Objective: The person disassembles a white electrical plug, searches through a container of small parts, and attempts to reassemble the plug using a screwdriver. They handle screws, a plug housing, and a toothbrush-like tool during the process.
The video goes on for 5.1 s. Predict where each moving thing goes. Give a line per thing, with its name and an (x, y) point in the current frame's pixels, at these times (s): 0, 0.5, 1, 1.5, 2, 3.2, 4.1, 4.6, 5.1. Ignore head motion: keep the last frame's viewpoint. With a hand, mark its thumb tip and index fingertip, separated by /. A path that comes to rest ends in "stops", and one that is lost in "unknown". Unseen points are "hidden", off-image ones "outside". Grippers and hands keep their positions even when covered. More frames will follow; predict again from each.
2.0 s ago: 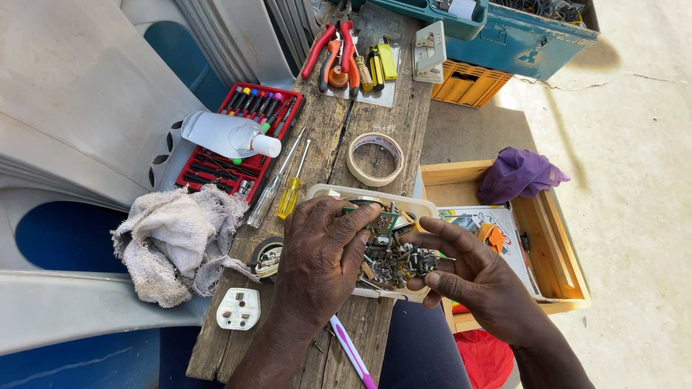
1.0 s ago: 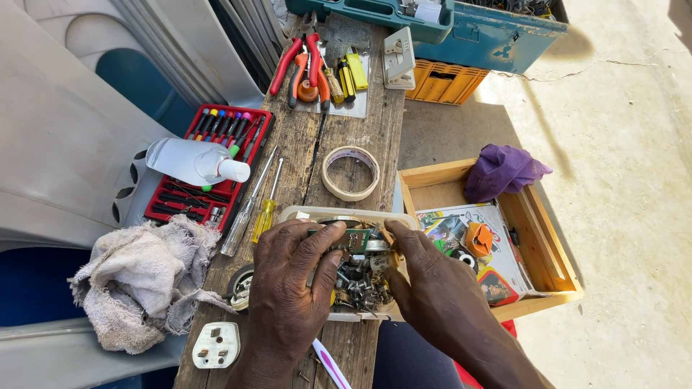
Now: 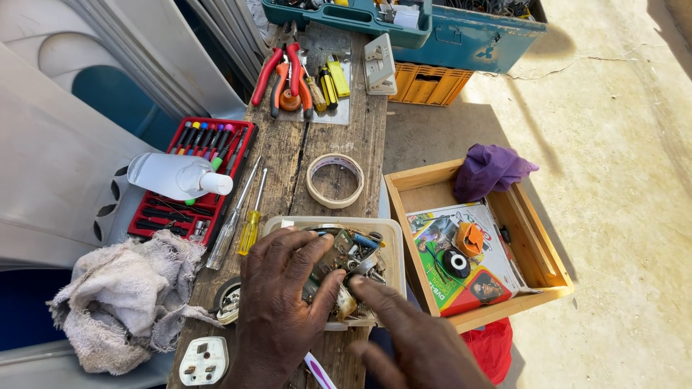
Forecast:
green circuit board: (332, 257) hidden hidden hidden hidden (337, 273) stops
left hand: (338, 270)/(328, 239) (352, 276)/(336, 239) (336, 270)/(333, 246) (333, 271)/(331, 247) (334, 272)/(334, 253) (348, 302)/(348, 291) (345, 302)/(342, 291) (345, 303)/(341, 292) (336, 306)/(335, 294)
right hand: (357, 343)/(354, 281) (389, 284)/(351, 228) (375, 283)/(356, 238) (367, 273)/(359, 230) (379, 294)/(388, 233) (400, 282)/(391, 223) (388, 275)/(362, 221) (395, 281)/(363, 223) (395, 291)/(357, 233)

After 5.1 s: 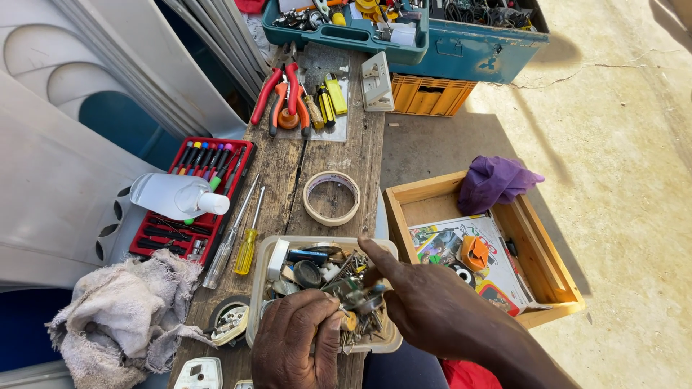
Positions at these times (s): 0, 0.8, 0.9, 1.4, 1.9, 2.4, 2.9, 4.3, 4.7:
green circuit board: (341, 276) (341, 276) (341, 276) (348, 289) (355, 302) (362, 315) (366, 313) (365, 315) (363, 320)
left hand: (336, 311)/(335, 300) (346, 317)/(350, 314) (344, 316)/(349, 313) (345, 318)/(347, 312) (343, 318)/(344, 313) (342, 315)/(343, 308) (342, 315)/(342, 308) (343, 313)/(342, 303) (307, 321)/(309, 292)
right hand: (394, 296)/(358, 241) (396, 288)/(369, 231) (393, 288)/(358, 234) (395, 268)/(376, 224) (398, 279)/(363, 236) (407, 285)/(347, 231) (417, 284)/(355, 234) (394, 270)/(387, 269) (374, 366)/(365, 308)

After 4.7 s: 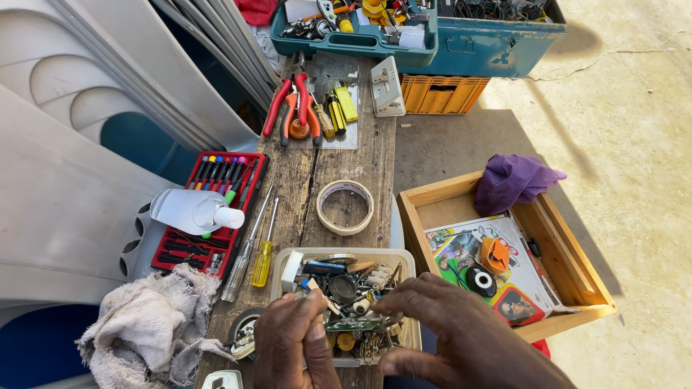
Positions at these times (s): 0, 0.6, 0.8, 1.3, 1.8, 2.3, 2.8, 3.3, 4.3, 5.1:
green circuit board: (357, 322) (350, 289) (352, 288) (354, 287) (345, 307) (345, 307) (345, 307) (345, 307) hidden (314, 329)
small white plastic block: (291, 269) (291, 269) (291, 269) (291, 269) (291, 269) (291, 269) (314, 265) (323, 278) (333, 304) (336, 294)
small clear plastic bag: hidden hidden (323, 313) (323, 313) (348, 299) (368, 288) (350, 313) stops
left hand: (312, 324)/(314, 296) (321, 321)/(318, 293) (318, 320)/(317, 285) (306, 320)/(298, 287) (272, 329)/(274, 290) (285, 327)/(283, 289) (322, 289)/(321, 245) (327, 298)/(321, 260) (360, 333)/(351, 304) (315, 299)/(315, 273)
right hand: (379, 369)/(371, 311) (387, 281)/(387, 278) (388, 271)/(388, 266) (381, 273)/(383, 254) (305, 327)/(310, 318) (372, 278)/(376, 279) (401, 295)/(403, 293) (372, 324)/(374, 301) (383, 306)/(347, 292) (369, 298)/(356, 268)

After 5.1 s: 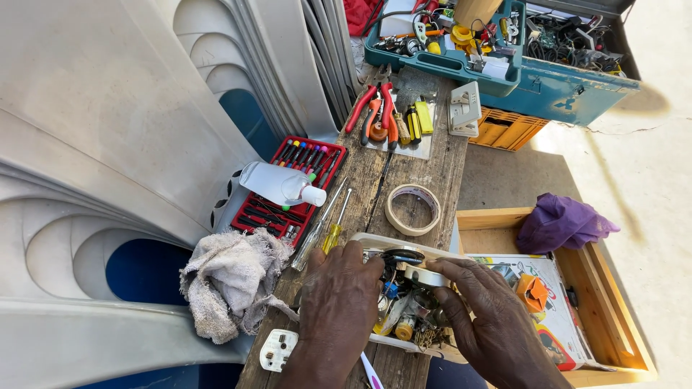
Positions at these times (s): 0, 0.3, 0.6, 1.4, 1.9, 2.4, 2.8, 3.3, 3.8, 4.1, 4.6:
green circuit board: (428, 294) (429, 284) (432, 284) (433, 281) (436, 276) (439, 272) (441, 269) (442, 267) (444, 265) (437, 281) (437, 281)
small white plastic block: (427, 277) (440, 264) (436, 268) hidden hidden hidden hidden hidden hidden (458, 269) (458, 269)
small clear plastic bag: (394, 313) (394, 313) (394, 313) (394, 313) (401, 290) (408, 267) (415, 253) (412, 254) (418, 270) stops
left hand: (373, 287)/(377, 263) (370, 285)/(382, 268) (381, 321)/(382, 273) (385, 310)/(383, 270) (368, 277)/(381, 254) (375, 312)/(379, 256) (378, 279)/(381, 260) (356, 289)/(371, 283) (360, 287)/(380, 277) (357, 284)/(384, 268) (364, 281)/(379, 263)
right hand: (440, 292)/(430, 263) (450, 280)/(445, 249) (440, 284)/(434, 258) (435, 292)/(431, 265) (395, 318)/(383, 305) (411, 274)/(419, 270) (416, 269)/(422, 269) (421, 276)/(408, 260) (434, 304)/(432, 292) (432, 320)/(412, 271) (400, 333)/(382, 247)

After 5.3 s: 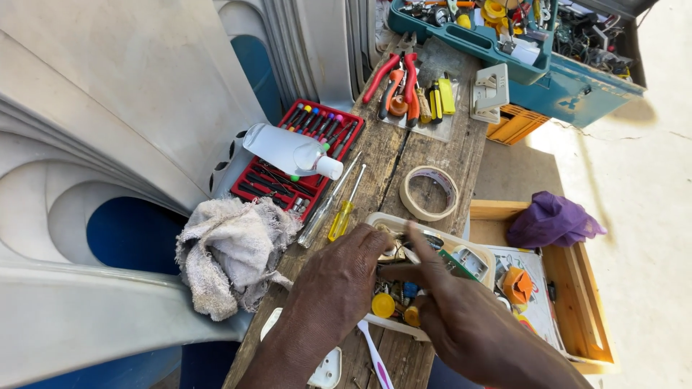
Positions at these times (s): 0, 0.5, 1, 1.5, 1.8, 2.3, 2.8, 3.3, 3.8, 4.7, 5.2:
white plug base with pin holes: (271, 322) (271, 322) (271, 322) (271, 322) (271, 322) (271, 322) (271, 322) (288, 310) (304, 299) (325, 292) (322, 311)
left hand: (372, 265)/(392, 246) (373, 258)/(390, 253) (373, 252)/(386, 248) (369, 260)/(389, 245) (369, 261)/(386, 240) (374, 256)/(386, 246) (364, 267)/(385, 257) (358, 284)/(374, 265) (310, 332)/(313, 325) (332, 301)/(314, 274) (296, 312)/(323, 272)
right hand: (426, 307)/(413, 222) (462, 304)/(469, 224) (428, 313)/(440, 234) (422, 314)/(421, 238) (426, 318)/(391, 236) (438, 317)/(398, 235) (489, 303)/(482, 232) (427, 383)/(420, 369) (372, 351)/(369, 332) (413, 371)/(402, 348) (414, 359)/(399, 348)

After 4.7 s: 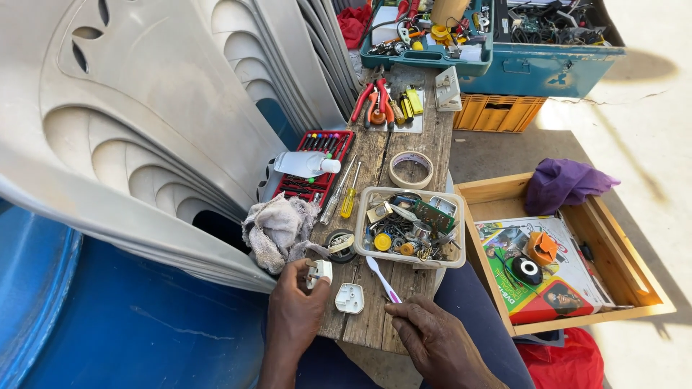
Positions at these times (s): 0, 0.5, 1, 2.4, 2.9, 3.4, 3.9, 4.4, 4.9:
white plug base with pin holes: (319, 273) (315, 284) (320, 287) (315, 275) stops
cream plug cover: (349, 298) (349, 298) (349, 298) (343, 282) (380, 314) (358, 315) (362, 317) stops
small metal screw: hidden hidden hidden (407, 317) (389, 316) (368, 315) stops
left hand: (324, 278)/(312, 264) (296, 287)/(315, 259) (327, 295)/(319, 257) (324, 287)/(334, 285) (368, 310)/(383, 293) (340, 295)/(378, 299) (351, 298)/(384, 295) (355, 299)/(384, 295) (354, 298)/(380, 299)
right hand: (396, 323)/(387, 308) (399, 316)/(388, 311) (411, 310)/(400, 297) (414, 314)/(410, 309) (391, 315)/(386, 305) (374, 320)/(371, 316) stops

